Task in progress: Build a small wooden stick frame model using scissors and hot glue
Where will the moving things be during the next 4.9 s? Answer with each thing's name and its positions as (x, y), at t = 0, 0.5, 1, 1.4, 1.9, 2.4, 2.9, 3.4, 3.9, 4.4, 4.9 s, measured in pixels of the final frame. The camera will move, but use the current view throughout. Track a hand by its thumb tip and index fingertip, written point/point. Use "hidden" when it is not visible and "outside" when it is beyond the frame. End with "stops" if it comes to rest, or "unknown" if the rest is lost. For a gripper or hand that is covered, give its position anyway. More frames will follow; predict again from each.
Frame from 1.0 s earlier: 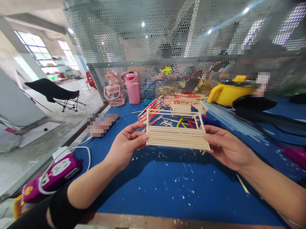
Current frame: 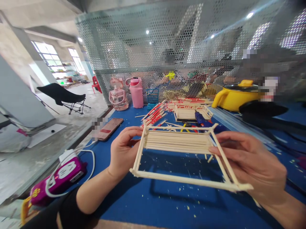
wooden stick frame model: (178, 151) (177, 151) (176, 152) (179, 153) (182, 153) (183, 139) (179, 136) (182, 139) stops
left hand: (145, 138)/(144, 135) (145, 140)/(147, 135) (145, 140)/(146, 137) (144, 139)/(146, 136) (145, 141)/(146, 137) (150, 143)/(148, 139) (152, 137)/(153, 142) (153, 139)/(155, 145) (153, 142)/(155, 146) (152, 145)/(155, 148) (153, 142)/(155, 144)
right hand: (213, 153)/(208, 148) (218, 150)/(216, 152) (218, 151)/(216, 152) (217, 151)/(215, 150) (217, 150)/(215, 148) (212, 147)/(211, 143) (204, 147)/(204, 141) (207, 140)/(209, 143) (208, 141)/(213, 144) (208, 143)/(214, 147) (207, 143)/(212, 146)

